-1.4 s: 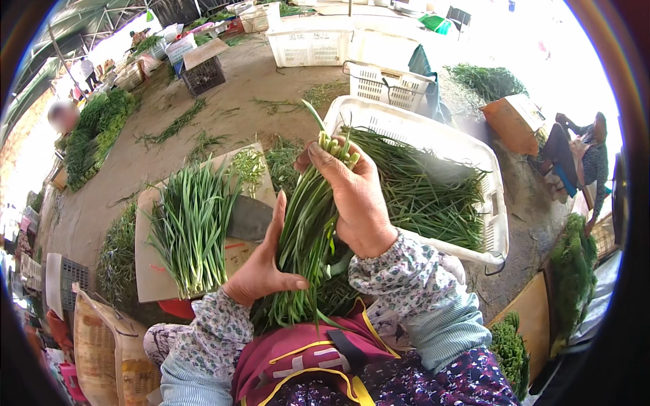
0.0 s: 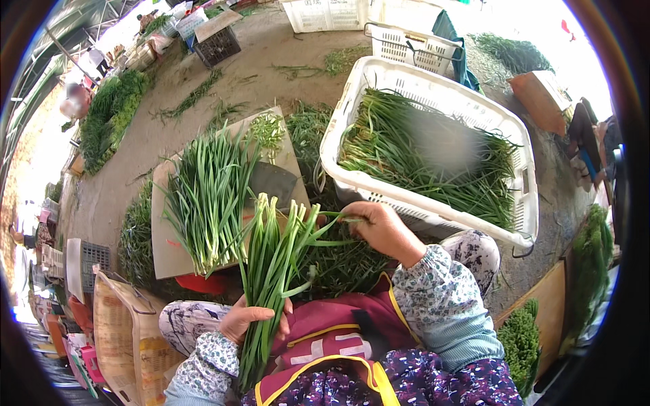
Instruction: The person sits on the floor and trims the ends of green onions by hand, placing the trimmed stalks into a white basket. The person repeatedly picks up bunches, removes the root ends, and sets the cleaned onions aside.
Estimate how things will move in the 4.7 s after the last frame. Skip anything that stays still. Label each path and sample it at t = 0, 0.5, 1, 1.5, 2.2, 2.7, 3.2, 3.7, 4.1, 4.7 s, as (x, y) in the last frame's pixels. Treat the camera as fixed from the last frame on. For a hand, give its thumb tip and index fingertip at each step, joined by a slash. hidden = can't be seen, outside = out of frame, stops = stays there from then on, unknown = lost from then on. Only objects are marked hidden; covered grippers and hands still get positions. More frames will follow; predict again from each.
bunch of green onions: (268, 279) (260, 288) (266, 283) (265, 287) (270, 283) (253, 280) (261, 282) (265, 291) (270, 294) (275, 294)
left hand: (271, 313)/(286, 297) (256, 321)/(272, 306) (268, 320)/(275, 292) (268, 325)/(274, 292) (273, 315)/(277, 296) (259, 307)/(266, 281) (267, 315)/(277, 290) (269, 326)/(270, 294) (270, 332)/(274, 297) (273, 332)/(282, 297)
right hand: (348, 221)/(341, 217) (394, 229)/(374, 218) (323, 253)/(321, 244) (385, 214)/(382, 206) (314, 278)/(311, 269) (363, 319)/(357, 317) (312, 247)/(302, 236) (333, 240)/(335, 231) (353, 232)/(352, 228) (369, 195)/(367, 203)

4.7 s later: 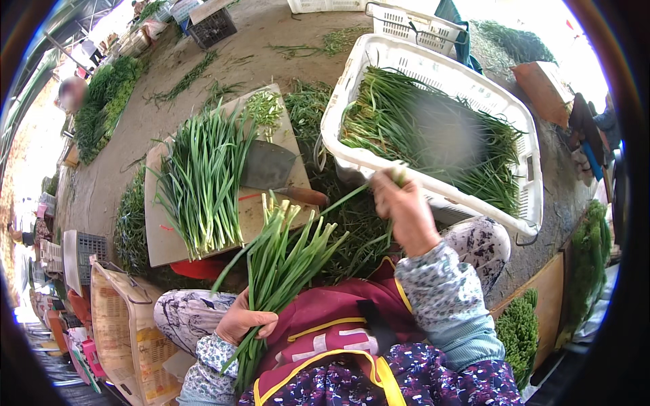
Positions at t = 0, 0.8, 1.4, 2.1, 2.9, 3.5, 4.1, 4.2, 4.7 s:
bunch of green onions: (274, 280) (283, 300) (290, 283) (295, 277) (276, 278) (276, 278) (264, 279) (259, 277) (279, 280)
left hand: (273, 321)/(281, 283) (269, 339)/(295, 303) (291, 320)/(292, 300) (296, 320)/(296, 287) (286, 312)/(285, 280) (281, 318)/(282, 282) (269, 318)/(271, 281) (264, 319)/(267, 281) (279, 322)/(281, 285)
right hand: (375, 174)/(373, 182) (329, 187)/(322, 203) (319, 245)/(316, 226) (351, 197)/(353, 196) (312, 229)/(309, 213) (367, 198)/(366, 190) (395, 189)/(397, 188) (404, 212)/(404, 208) (331, 194)/(335, 201)

